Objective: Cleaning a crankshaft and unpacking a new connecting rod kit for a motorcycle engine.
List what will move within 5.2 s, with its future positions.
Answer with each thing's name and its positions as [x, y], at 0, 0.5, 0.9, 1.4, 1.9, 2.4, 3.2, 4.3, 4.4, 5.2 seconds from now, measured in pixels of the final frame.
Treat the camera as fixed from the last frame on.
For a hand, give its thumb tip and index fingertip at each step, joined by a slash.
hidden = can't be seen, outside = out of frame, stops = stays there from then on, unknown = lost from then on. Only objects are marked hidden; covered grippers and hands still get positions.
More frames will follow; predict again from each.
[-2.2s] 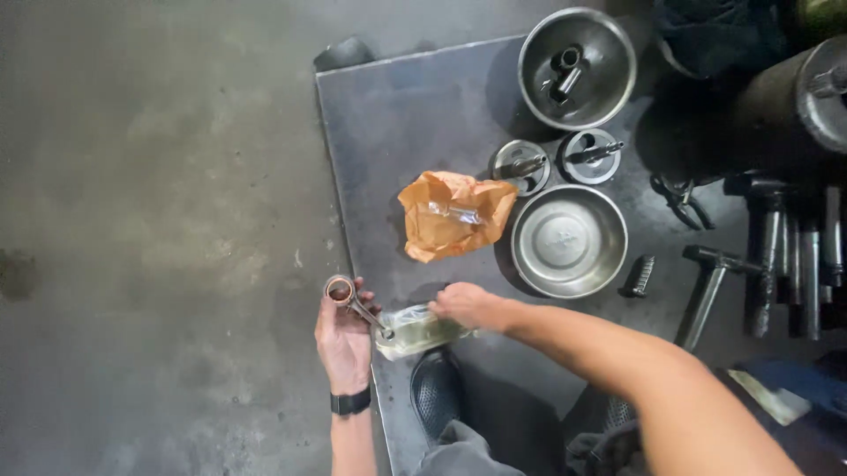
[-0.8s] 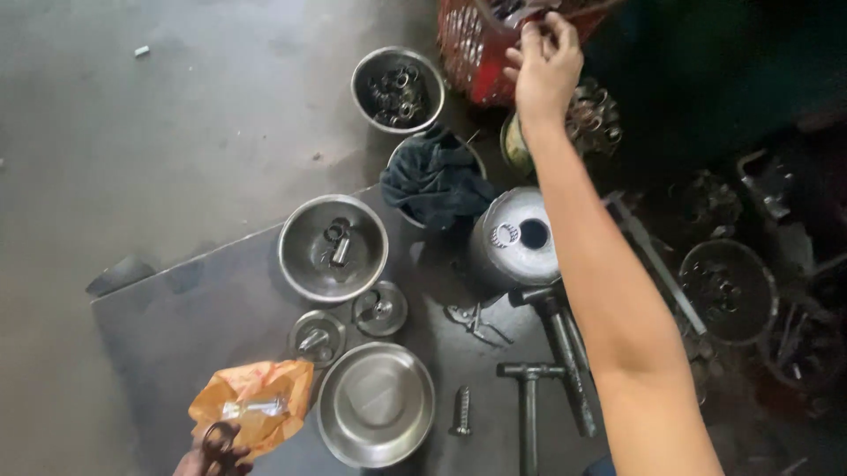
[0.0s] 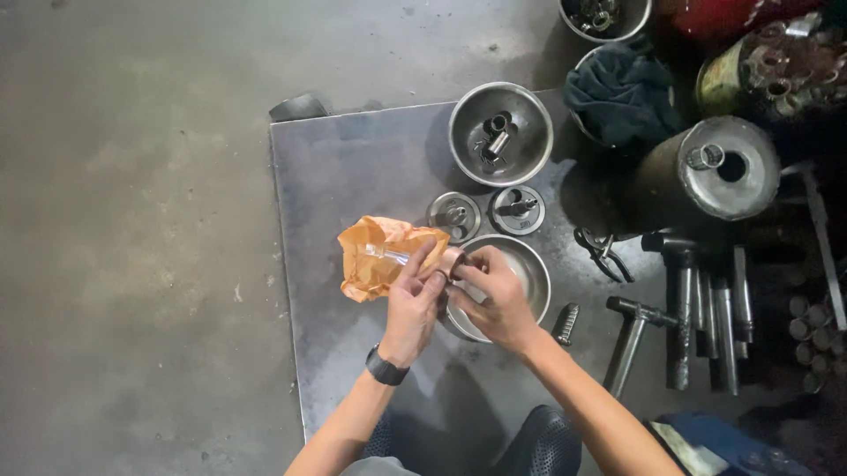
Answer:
steel connecting rod: [446, 275] [461, 278] [539, 172] [530, 159] [536, 155] stops
copper needle bearing cage: [450, 260] [459, 250] [472, 266] [490, 286] [504, 303] [462, 307] [482, 283] [473, 295] stops
dark metal pliers: [603, 254] [603, 254] [603, 254] [603, 254] [603, 254] [572, 259] [560, 284] [496, 316] [498, 318] [504, 313]
left hand: [439, 273]/[434, 239] [447, 261]/[453, 232] [460, 260]/[468, 242] [439, 281]/[450, 274] [499, 311]/[496, 298] [458, 308]/[460, 302] [484, 295]/[476, 274] [465, 291]/[478, 289] [466, 294]/[481, 292] [471, 293]/[485, 286]
right hand: [452, 290]/[455, 268] [475, 296]/[463, 286] [545, 210]/[545, 211] [562, 130]/[569, 138] [511, 277]/[494, 282] [573, 275]/[582, 256] [550, 282]/[547, 270] [496, 326]/[492, 309] [497, 327]/[497, 320] [503, 323]/[501, 314]

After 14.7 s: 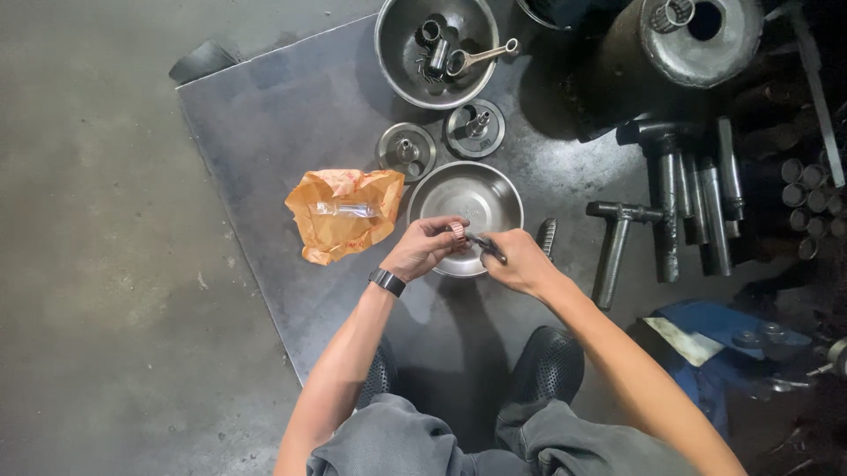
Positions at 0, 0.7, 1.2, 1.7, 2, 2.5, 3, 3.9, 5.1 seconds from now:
dark metal pliers: [487, 246] [489, 251] [487, 247] [485, 247] [492, 236] [501, 233] [485, 238] [482, 246] [482, 247]
left hand: [454, 235]/[466, 223] [456, 236]/[463, 233] [452, 238]/[466, 224] [456, 231]/[465, 229] [456, 234]/[464, 228] [454, 249]/[462, 239] [447, 219]/[460, 210] [450, 230]/[459, 224] [450, 231]/[460, 227]
right hand: [487, 256]/[480, 247] [492, 259]/[489, 255] [487, 258]/[476, 243] [488, 256]/[490, 250] [495, 247]/[488, 227] [500, 242]/[495, 230] [480, 245]/[469, 224] [481, 254]/[475, 239] [484, 256]/[484, 251]

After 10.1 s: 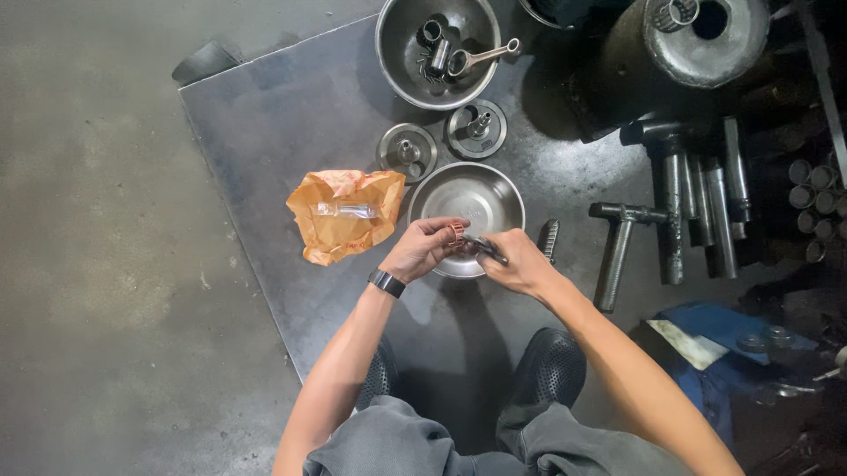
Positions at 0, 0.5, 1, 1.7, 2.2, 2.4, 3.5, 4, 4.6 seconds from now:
copper needle bearing cage: [457, 230] [461, 236] [459, 251] [452, 230] [459, 229] [455, 227] [516, 221] [506, 199] hidden
dark metal pliers: [487, 247] [495, 237] [554, 189] [563, 200] stops
silver needle bearing cage: [676, 13] [676, 13] [676, 13] [676, 13] [676, 13] [676, 13] [676, 13] [676, 13] [470, 199]
left hand: [448, 231]/[463, 223] [457, 237]/[464, 235] [461, 250]/[460, 249] [450, 237]/[452, 232] [453, 233]/[459, 231] [451, 234]/[456, 231] [465, 242]/[466, 231] [458, 239]/[461, 232] [455, 205]/[463, 197]
right hand: [483, 256]/[478, 251] [498, 246]/[491, 225] [560, 202]/[569, 180] [508, 238]/[506, 241] [525, 239]/[524, 243] [517, 241]/[516, 245] [507, 230]/[518, 209] [582, 144]/[592, 129] [474, 213]/[479, 182]

